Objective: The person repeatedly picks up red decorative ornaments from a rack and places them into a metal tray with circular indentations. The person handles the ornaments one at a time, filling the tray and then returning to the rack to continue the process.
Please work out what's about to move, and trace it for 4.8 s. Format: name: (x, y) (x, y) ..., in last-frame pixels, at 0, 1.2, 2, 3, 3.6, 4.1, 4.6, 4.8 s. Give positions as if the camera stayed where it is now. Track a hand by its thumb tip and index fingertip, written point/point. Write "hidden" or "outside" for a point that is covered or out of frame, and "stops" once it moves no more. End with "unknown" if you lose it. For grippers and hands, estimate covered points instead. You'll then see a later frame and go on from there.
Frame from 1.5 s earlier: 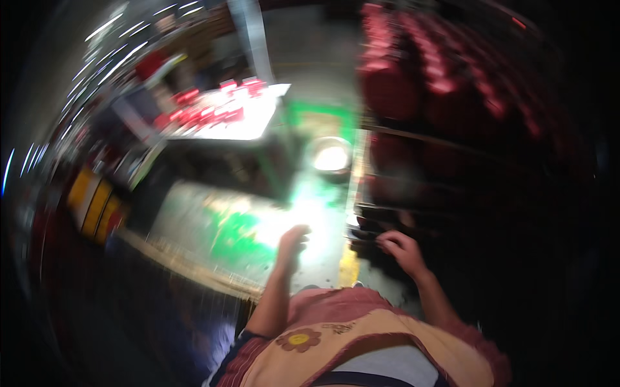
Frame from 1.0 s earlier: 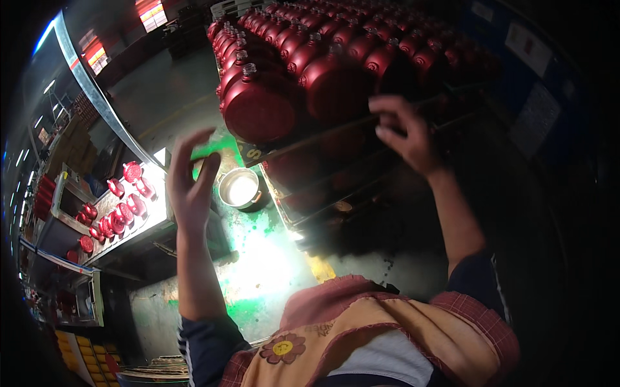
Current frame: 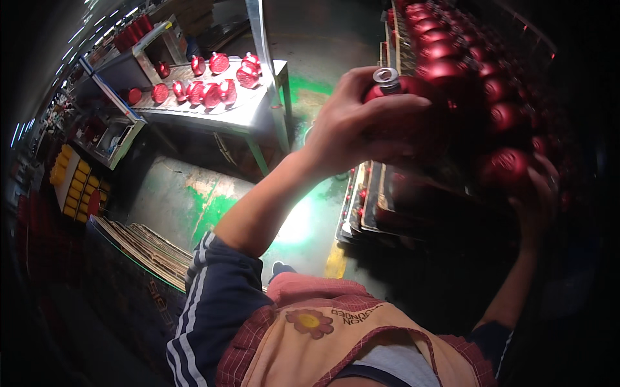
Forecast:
red round ornamental bottle: (407, 121) (233, 99) (312, 46) (244, 95) (174, 106) (204, 92) (227, 98) (233, 100)
red round ornamental bottle: (509, 174) (316, 53) (350, 55) (300, 89) (221, 89) (215, 89) (243, 92) (251, 96)
left hand: (401, 148)/(416, 100) (219, 87)/(226, 86) (308, 48)/(320, 52) (240, 82)/(252, 87) (169, 102)/(170, 100) (208, 99)/(207, 88) (231, 105)/(235, 95) (235, 104)/(238, 101)
right hand: (508, 197)/(529, 168) (338, 50)/(331, 52) (359, 58)/(347, 54) (318, 93)/(304, 90) (238, 84)/(236, 86) (221, 96)/(223, 87) (244, 104)/(248, 89) (251, 108)/(256, 93)

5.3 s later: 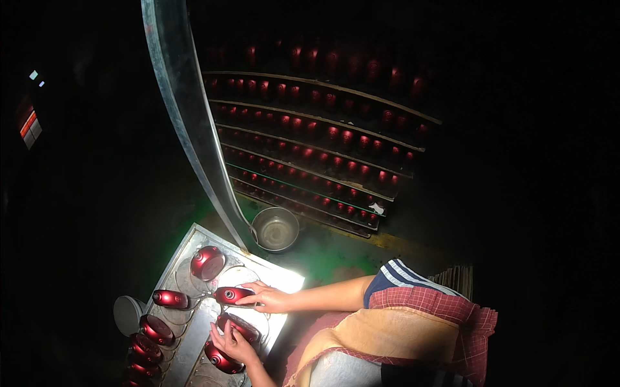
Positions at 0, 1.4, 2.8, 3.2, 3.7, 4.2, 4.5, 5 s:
red round ornamental bottle: hidden (362, 58) (276, 147) (263, 143) (271, 147) (311, 268) (309, 346) outside
red round ornamental bottle: hidden (425, 76) (302, 127) (289, 131) (303, 129) (330, 221) (319, 287) (223, 370)
left hand: (232, 332)/(229, 323) (357, 66)/(356, 51) (247, 185)/(255, 176) (235, 182)/(245, 172) (245, 192)/(258, 182) (287, 292)/(290, 279) (290, 352)/(282, 339) outside
right hand: (259, 308)/(238, 302) (420, 93)/(422, 76) (299, 134)/(281, 138) (289, 141)/(270, 146) (306, 151)/(288, 157) (331, 220)/(317, 229) (314, 262)/(296, 263) (247, 325)/(230, 316)

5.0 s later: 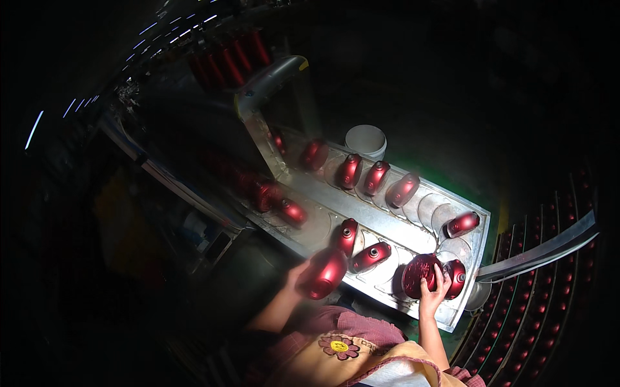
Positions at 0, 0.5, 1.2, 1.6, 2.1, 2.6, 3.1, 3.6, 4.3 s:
red round ornamental bottle: (323, 273) (305, 236) (408, 157) (395, 154) (381, 154) stops
red round ornamental bottle: (422, 277) (427, 270) (462, 206) stops
red round ornamental bottle: (371, 256) (371, 256) (371, 256) (433, 268) (455, 275) (473, 260) (467, 220) stops
red round ornamental bottle: (461, 224) (461, 224) (461, 224) (461, 224) (402, 191) (383, 177) (359, 168) stops
red round ornamental bottle: hidden hidden (384, 191) (384, 191) (384, 191) (384, 191) (418, 273) (437, 271) (456, 276)
red round ornamental bottle: hidden hidden (326, 197) (326, 197) (326, 197) (326, 197) (377, 255) (400, 265) (422, 276)
left hand: (308, 260)/(327, 251) (290, 240)/(302, 226) (403, 180)/(404, 162) (390, 183)/(392, 167) (407, 183)/(407, 174) (389, 178)/(390, 165) (366, 260)/(377, 248) (400, 270)/(405, 262) (419, 322)/(420, 321)
right hand: (424, 282)/(436, 266) (429, 283)/(440, 265) (456, 300)/(466, 284) (433, 294)/(454, 280) (461, 281)/(465, 273) (477, 268)/(491, 256) (402, 290)/(411, 266) (422, 282)/(441, 278) (467, 330)/(485, 320)

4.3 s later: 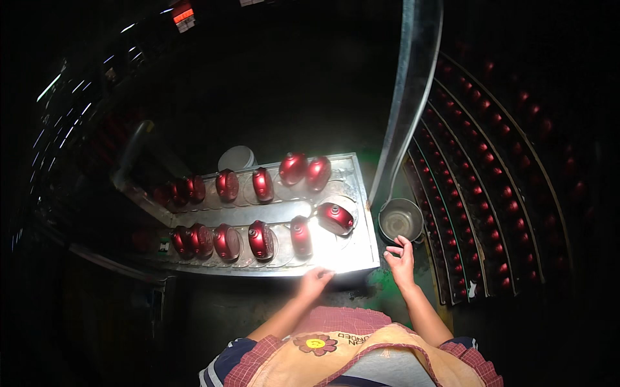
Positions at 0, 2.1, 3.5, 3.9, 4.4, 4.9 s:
red round ornamental bottle: hidden (450, 164) (551, 148) (572, 172) (570, 171) (572, 165)
red round ornamental bottle: hidden (501, 185) (589, 211) (585, 218) (585, 226) (584, 214)
left hand: (331, 275)/(332, 273) (445, 158)/(448, 159) (547, 134)/(550, 118) (574, 171)/(582, 161) (569, 173)/(579, 162) (572, 177)/(581, 161)
right hand: (385, 255)/(398, 236) (521, 186)/(514, 174) (588, 217)/(594, 196) (586, 218)/(590, 200) unknown

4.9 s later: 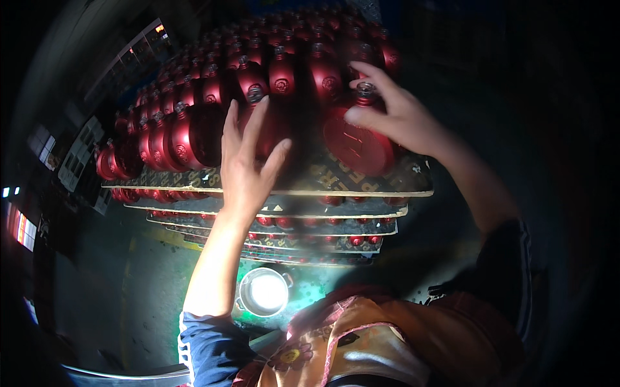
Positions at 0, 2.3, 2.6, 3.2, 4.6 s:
red round ornamental bottle: hidden (201, 292) (173, 246) (215, 133) (223, 134)
red round ornamental bottle: hidden (281, 292) (456, 231) (401, 99) (406, 97)
left hand: (283, 141)/(268, 103) (191, 298)/(201, 283) (144, 255)/(137, 228) (225, 123)/(211, 97) (183, 143)/(170, 113)
right hand: (354, 110)/(355, 66) (289, 269)/(265, 262) (492, 223)/(480, 171) (399, 88)/(394, 65) (355, 63)/(341, 39)

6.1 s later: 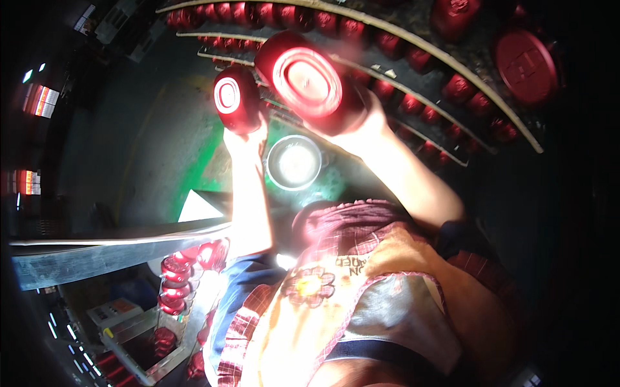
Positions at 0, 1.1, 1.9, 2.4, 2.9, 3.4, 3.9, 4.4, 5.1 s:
red round ornamental bottle: (237, 100) (257, 256) (212, 372) (191, 380) (193, 356) (184, 359) (188, 354) stops
red round ornamental bottle: (310, 85) (287, 183) (201, 357) (197, 332) (197, 325) (189, 333) (173, 324) stops
red round ornamental bottle: hidden hidden (184, 364) (184, 364) (184, 364) (184, 364) (215, 320) (249, 289) (249, 289)
red round ornamental bottle: hidden hidden (192, 355) (192, 355) (192, 355) (192, 355) (219, 310) (247, 276) (252, 224)
red round ornamental bottle: hidden hidden (164, 315) (164, 315) (164, 315) (164, 315) (164, 315) (167, 319) (154, 340)
left hand: (225, 110)/(236, 95) (247, 234)/(261, 215) (224, 356)/(224, 339) (197, 380)/(192, 381) (211, 346)/(201, 349) (213, 345)/(200, 344) (220, 324)/(205, 321) (167, 307)/(163, 307) (161, 323)/(156, 321)
right hand: (343, 65)/(308, 54) (314, 144)/(283, 154) (224, 310)/(216, 299) (231, 298)/(215, 295) (243, 293)/(225, 286) (244, 301)/(226, 294) (250, 296)/(240, 273) (262, 266)/(258, 243) (280, 224)/(276, 206)

